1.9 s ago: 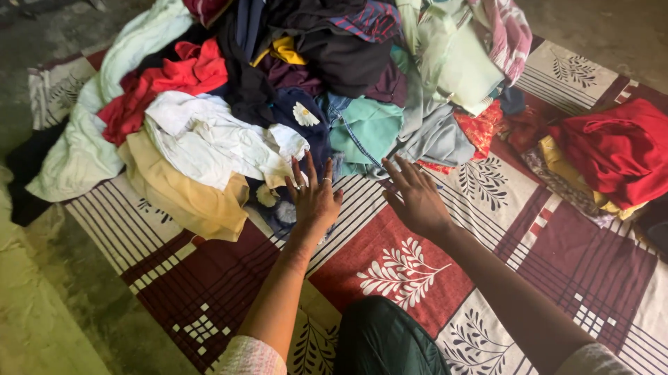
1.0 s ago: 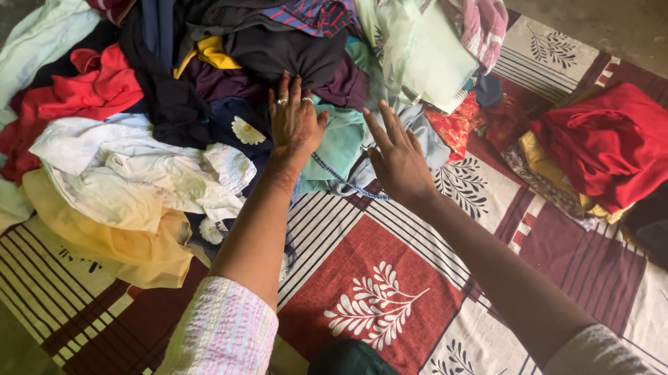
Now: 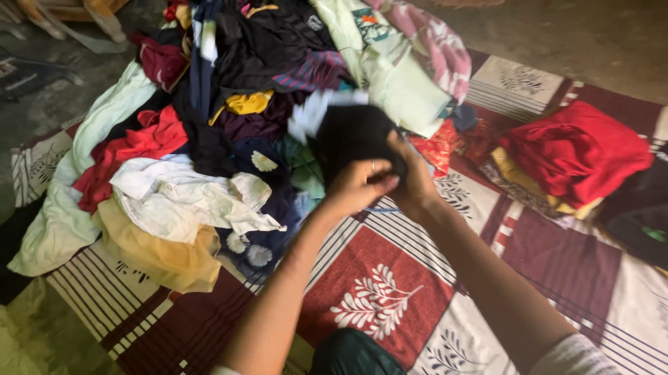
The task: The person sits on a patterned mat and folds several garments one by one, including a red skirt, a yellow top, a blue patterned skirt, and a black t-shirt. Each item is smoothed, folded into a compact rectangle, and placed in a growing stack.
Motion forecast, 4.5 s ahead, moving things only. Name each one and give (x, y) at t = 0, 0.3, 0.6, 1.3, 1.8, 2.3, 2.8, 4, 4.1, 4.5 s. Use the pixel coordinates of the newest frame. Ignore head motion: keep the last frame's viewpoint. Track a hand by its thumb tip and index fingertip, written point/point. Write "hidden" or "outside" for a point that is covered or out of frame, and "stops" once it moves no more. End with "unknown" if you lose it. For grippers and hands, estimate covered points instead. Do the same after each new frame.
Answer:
black garment with white collar and sleeves: (353, 135) (460, 221) outside outside (602, 351) (535, 312) (529, 308) (592, 312) (604, 317) (564, 344)
left hand: (395, 184)/(393, 171) (432, 223)/(428, 183) (575, 298)/(571, 251) (440, 222)/(482, 203) outside (458, 331)/(442, 321) (468, 278)/(459, 264) (552, 374)/(535, 354) (532, 355)/(514, 337) (481, 332)/(506, 305)
right hand: (393, 146)/(375, 154) (497, 197)/(486, 181) (661, 289)/(648, 254) outside outside outside outside/(591, 371) outside/(587, 370) outside/(622, 374) outside/(558, 356)

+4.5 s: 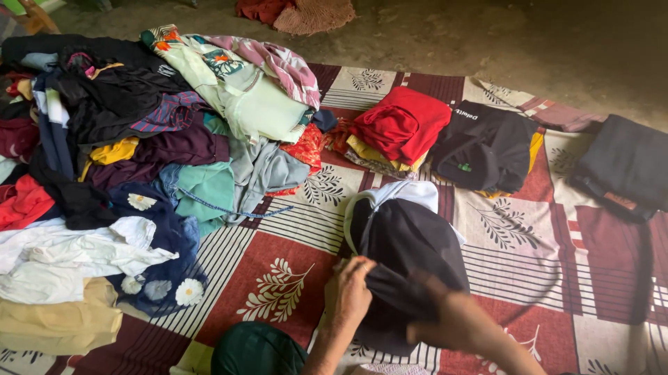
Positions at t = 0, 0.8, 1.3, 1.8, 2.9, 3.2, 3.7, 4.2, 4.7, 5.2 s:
black garment with white collar and sleeves: (407, 262) (415, 288) (422, 301) (432, 307) (432, 233) (413, 267) (412, 276) (410, 277) (414, 280) (401, 279)
left hand: (362, 278)/(372, 250) (392, 279)/(381, 253) (389, 267)/(386, 250) (409, 318)/(391, 309) (314, 221)/(334, 225) (348, 243)/(366, 249) (350, 269)/(369, 279) (349, 277)/(354, 270) (362, 281)/(374, 279) (340, 262)/(339, 264)
right hand: (418, 332)/(417, 277) (434, 307)/(435, 287) (448, 280)/(448, 284) (458, 268)/(444, 274) (565, 198)/(545, 185) (484, 280)/(505, 266) (403, 287)/(390, 277) (391, 279)/(396, 270) (400, 260)/(400, 250) (383, 302)/(388, 283)

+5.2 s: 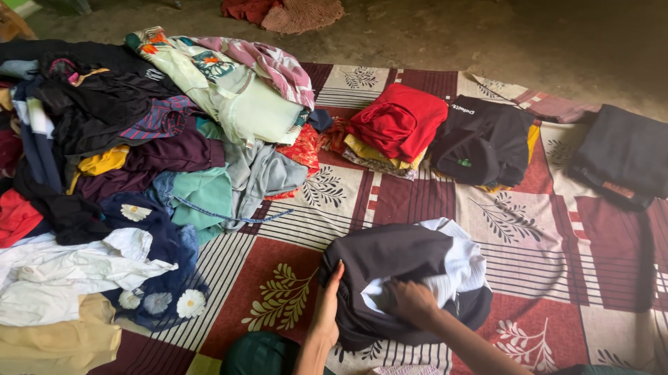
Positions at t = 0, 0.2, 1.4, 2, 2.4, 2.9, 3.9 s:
black garment with white collar and sleeves: (402, 279) (406, 278) (384, 270) (382, 272) (383, 274) (384, 271) (379, 275)
left hand: (341, 265)/(338, 267) (372, 286)/(354, 270) (409, 282)/(403, 276) (410, 265)/(404, 262) (370, 287)/(368, 270) (325, 239)/(321, 229) (386, 266)/(373, 269)
right hand: (385, 302)/(387, 284) (398, 299)/(397, 297) (447, 300)/(443, 285) (409, 311)/(409, 298) (409, 291)/(410, 286) (438, 302)/(431, 289) (429, 286)/(420, 287)

